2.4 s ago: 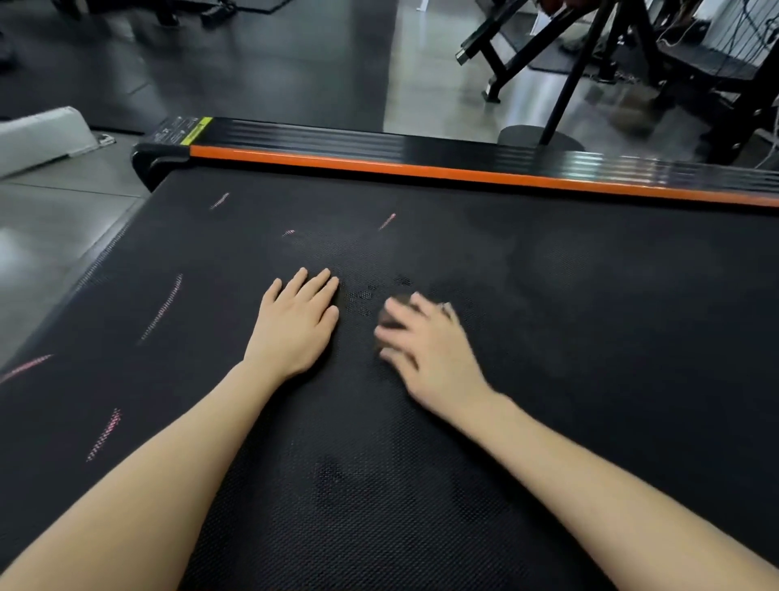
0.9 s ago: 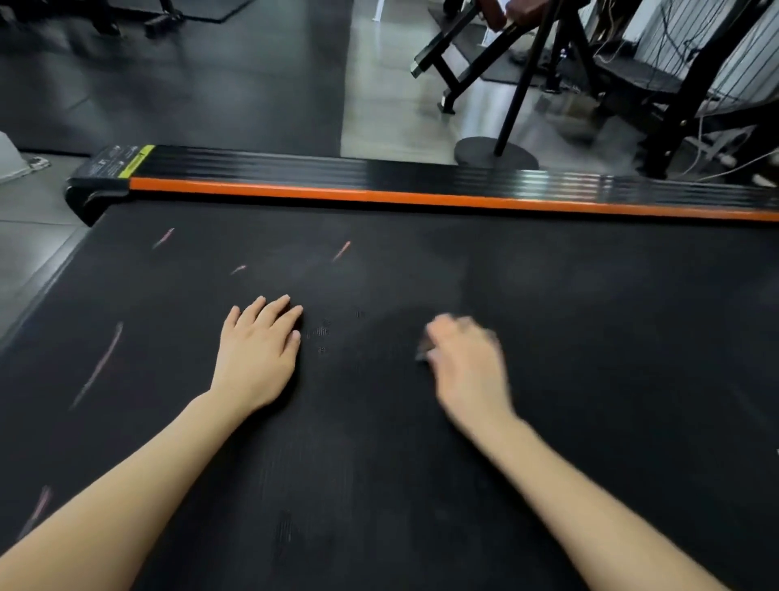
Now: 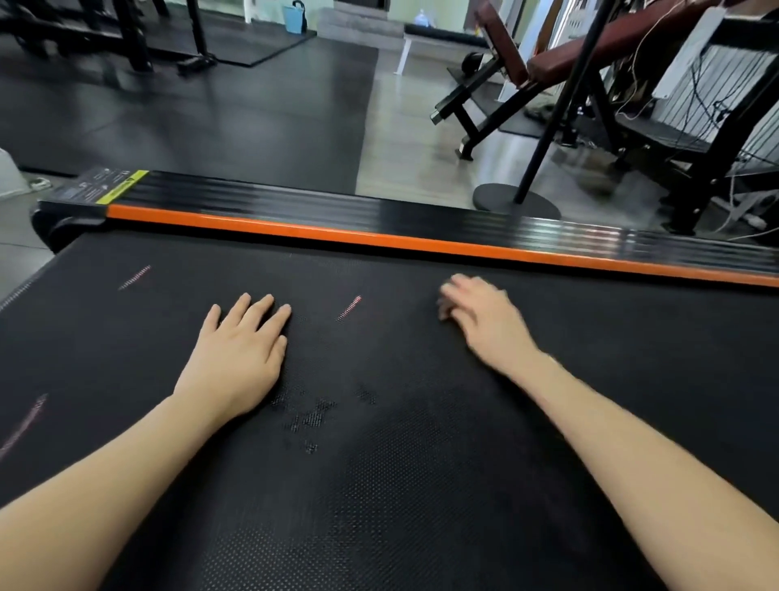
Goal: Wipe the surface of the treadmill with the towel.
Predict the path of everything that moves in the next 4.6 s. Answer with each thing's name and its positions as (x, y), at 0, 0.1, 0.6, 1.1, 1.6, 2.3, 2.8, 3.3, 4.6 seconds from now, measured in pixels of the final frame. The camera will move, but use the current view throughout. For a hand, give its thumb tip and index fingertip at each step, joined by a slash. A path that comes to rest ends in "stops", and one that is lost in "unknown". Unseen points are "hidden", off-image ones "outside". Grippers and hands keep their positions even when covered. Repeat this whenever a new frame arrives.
brown towel with gray trim: (458, 303) (469, 282) (456, 272) (361, 349) (344, 324) (347, 279) (358, 310) (358, 337) (467, 569)
left hand: (281, 331)/(285, 297) (282, 328)/(287, 292) (282, 331)/(288, 296) (281, 327)/(286, 292) (281, 326)/(287, 292) (280, 325)/(287, 292) (279, 326)/(286, 293) (280, 327)/(285, 293) (242, 444)/(268, 395)
right hand: (456, 310)/(442, 292) (466, 278)/(462, 265) (454, 267)/(449, 255) (336, 400)/(318, 392) (317, 339)/(325, 322) (320, 283)/(325, 260) (333, 306)/(333, 299) (327, 321)/(326, 317) (438, 571)/(428, 533)

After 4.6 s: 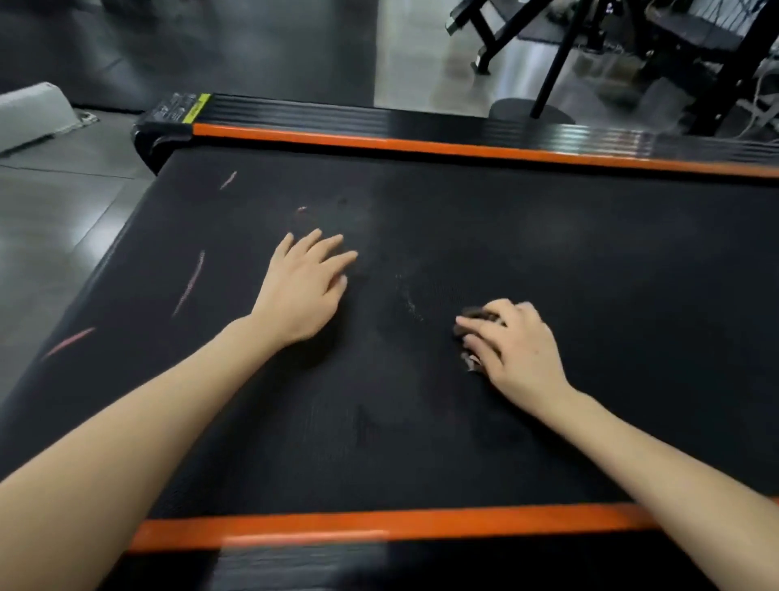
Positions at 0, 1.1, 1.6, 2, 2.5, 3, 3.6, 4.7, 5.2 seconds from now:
brown towel with gray trim: (484, 335) (344, 441) (386, 329) (344, 385) (338, 266) (354, 211) (360, 195) (338, 166) (332, 190)
left hand: (343, 270)/(352, 246) (314, 330)/(309, 294) (262, 339)/(252, 303) (240, 311)/(235, 273) (237, 218)/(247, 210) (254, 218)/(279, 207) (260, 227)/(271, 216) stops
right hand: (468, 332)/(460, 325) (318, 454)/(313, 444) (363, 326)/(363, 324) (315, 410)/(317, 394) (312, 266)/(327, 268) (323, 206)/(346, 204) (339, 194)/(347, 192) (320, 160)/(333, 159) (312, 185)/(322, 183)

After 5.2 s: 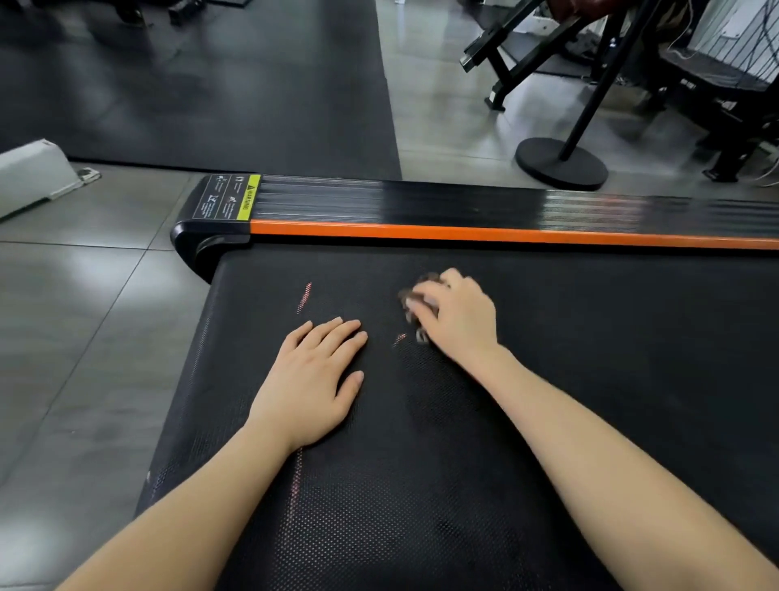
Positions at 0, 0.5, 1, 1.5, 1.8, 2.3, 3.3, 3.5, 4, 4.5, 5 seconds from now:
brown towel with gray trim: (428, 302) (413, 322) (414, 321) (424, 350) outside outside outside outside outside outside (306, 515)
left hand: (359, 370)/(359, 340) (359, 369)/(358, 337) (360, 368)/(361, 332) (357, 370)/(359, 331) (355, 367)/(356, 329) (195, 552)/(194, 478) outside/(151, 567) outside/(151, 570) outside/(154, 569) outside/(154, 543) (250, 391)/(211, 343)
right hand: (407, 298)/(413, 291) (394, 320)/(406, 320) (396, 319)/(406, 317) (404, 348)/(411, 343) outside outside outside outside outside outside (266, 540)/(285, 500)

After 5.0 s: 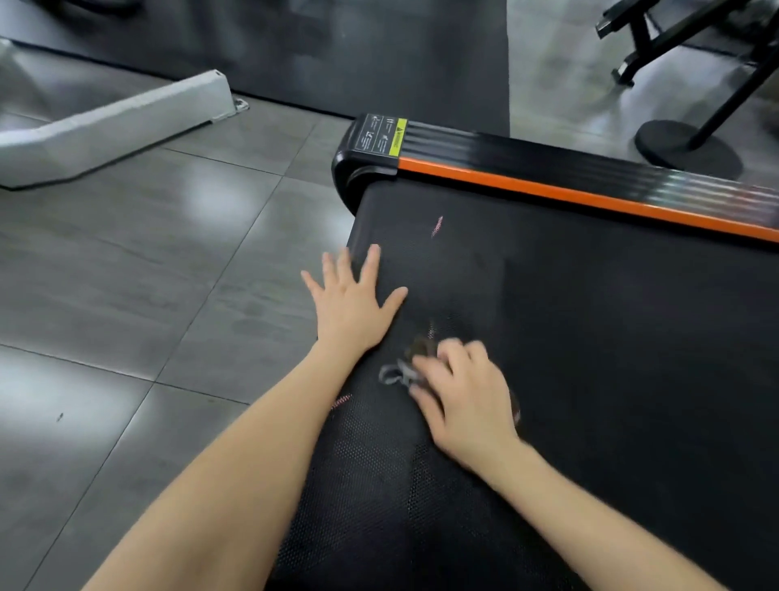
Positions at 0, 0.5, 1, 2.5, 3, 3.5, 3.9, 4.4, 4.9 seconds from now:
brown towel with gray trim: (438, 372) (440, 397) (453, 386) (446, 326) (461, 249) (448, 234) (446, 244) (453, 210) (440, 210)
left hand: (397, 286)/(370, 246) (388, 282)/(389, 256) (385, 282)/(388, 256) (384, 283)/(388, 255) (386, 280)/(388, 258) stops
right hand: (412, 378)/(421, 361) (399, 409)/(420, 398) (422, 389)/(441, 388) (427, 339)/(418, 300) (440, 246)/(448, 246) (424, 235)/(429, 232) (422, 249)/(431, 246) (420, 204)/(454, 204) (419, 201)/(435, 205)

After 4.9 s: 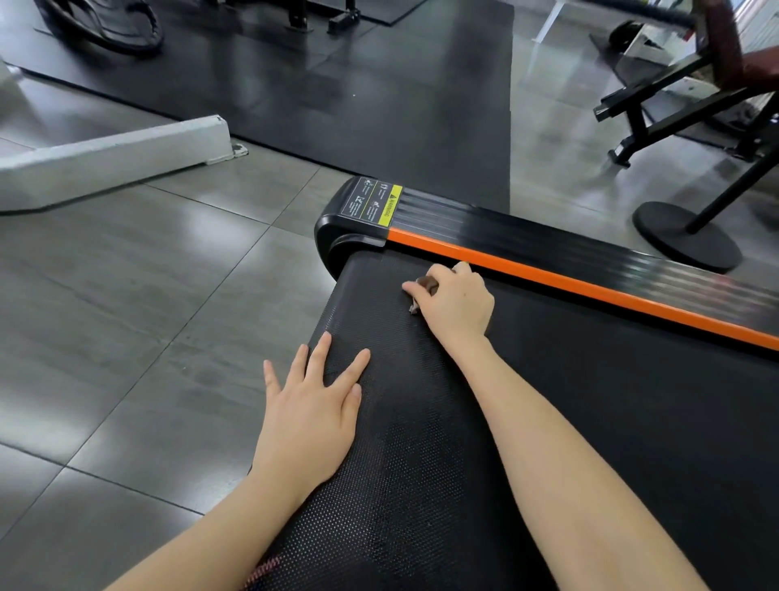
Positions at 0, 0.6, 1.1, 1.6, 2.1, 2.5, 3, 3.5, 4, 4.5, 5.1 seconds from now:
brown towel with gray trim: (431, 290) (490, 453) outside outside outside (393, 563) (383, 451) (484, 338) (447, 327) (420, 335) (534, 307)
left hand: (357, 383)/(366, 351) (354, 381)/(364, 345) (353, 414)/(353, 366) (270, 447)/(267, 396) (301, 442)/(299, 393) (354, 369)/(352, 329) (378, 303)/(360, 268) (384, 296)/(351, 261) stops
right hand: (407, 279)/(426, 283) (452, 445)/(478, 451) outside outside outside (370, 561)/(381, 533) (365, 445)/(382, 430) (476, 324)/(493, 330) (433, 311)/(450, 317) (408, 322)/(419, 322) (518, 284)/(573, 280)

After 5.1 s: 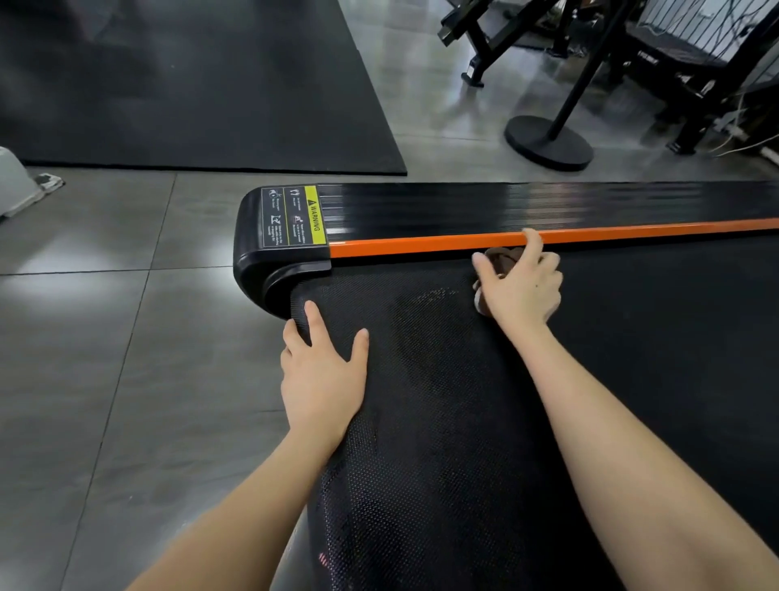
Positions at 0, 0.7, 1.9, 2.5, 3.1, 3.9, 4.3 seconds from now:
brown towel with gray trim: (500, 275) (401, 276) outside (517, 520) (385, 566) outside (335, 554)
left hand: (361, 327)/(305, 296) (356, 327)/(303, 297) (345, 508)/(347, 452) (388, 556)/(398, 495) (293, 557)/(296, 510) (263, 545)/(322, 547) (260, 541)/(311, 533)
right hand: (480, 258)/(526, 237) (380, 263)/(405, 248) outside (497, 505)/(515, 489) (355, 584)/(384, 551) outside (308, 585)/(332, 557)

